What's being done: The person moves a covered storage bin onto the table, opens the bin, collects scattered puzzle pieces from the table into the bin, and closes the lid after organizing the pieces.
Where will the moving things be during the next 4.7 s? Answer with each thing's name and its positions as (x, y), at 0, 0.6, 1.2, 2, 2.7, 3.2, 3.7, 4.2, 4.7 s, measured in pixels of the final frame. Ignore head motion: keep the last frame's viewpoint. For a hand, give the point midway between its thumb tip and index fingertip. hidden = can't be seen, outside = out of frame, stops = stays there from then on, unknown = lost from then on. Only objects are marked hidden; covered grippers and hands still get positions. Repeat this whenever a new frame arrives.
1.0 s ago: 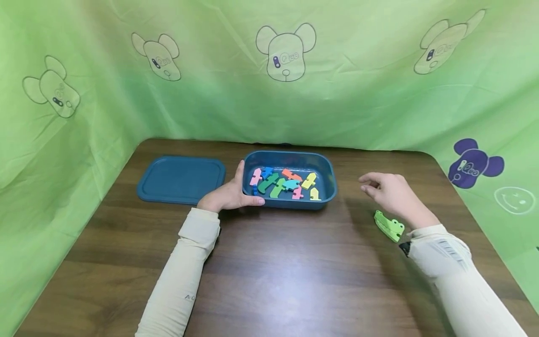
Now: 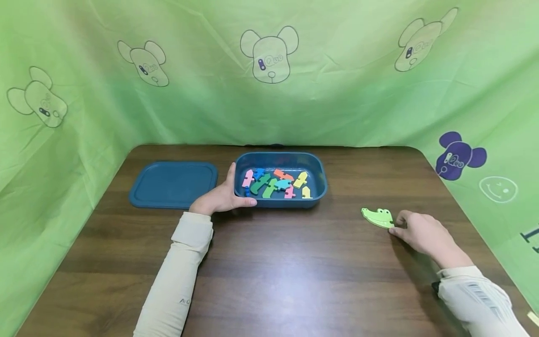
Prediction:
light green crocodile head puzzle piece: (378, 218) (377, 217) (375, 214) (356, 190) (333, 173) (313, 169) (301, 164) (296, 162) (296, 162)
right hand: (408, 229) (404, 227) (404, 223) (385, 198) (361, 181) (338, 175) (327, 170) (322, 167) (321, 167)

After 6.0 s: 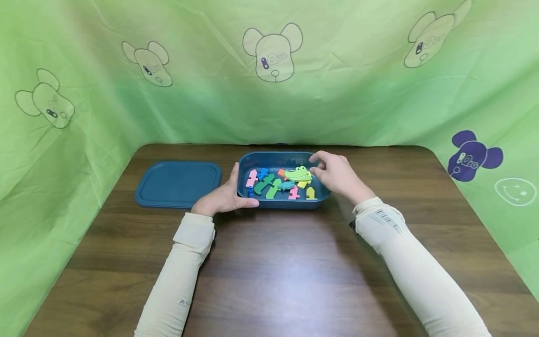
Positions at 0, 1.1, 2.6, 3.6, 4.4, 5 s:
dark blue bin lid: (179, 183) (179, 183) (178, 180) (192, 151) (247, 146) (279, 163)
left hand: (262, 180) (197, 190) (167, 192) (179, 177) (226, 175) (257, 188)
right hand: (324, 166) (241, 210) (213, 191) (233, 167) (293, 171) (325, 186)

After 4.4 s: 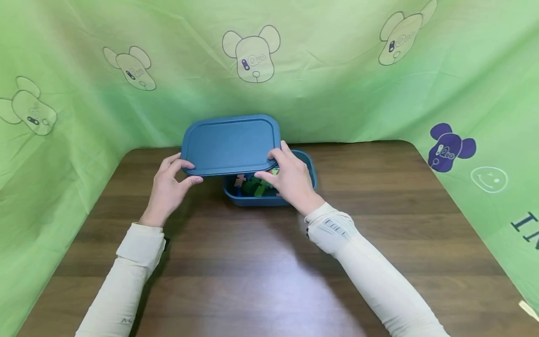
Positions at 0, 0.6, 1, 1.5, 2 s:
dark blue bin lid: (231, 145) (262, 161) (271, 170) (270, 172) hidden
left hand: (212, 175) (243, 186) (254, 194) (253, 197) unknown
right hand: (277, 168) (308, 181) (316, 188) (315, 193) unknown

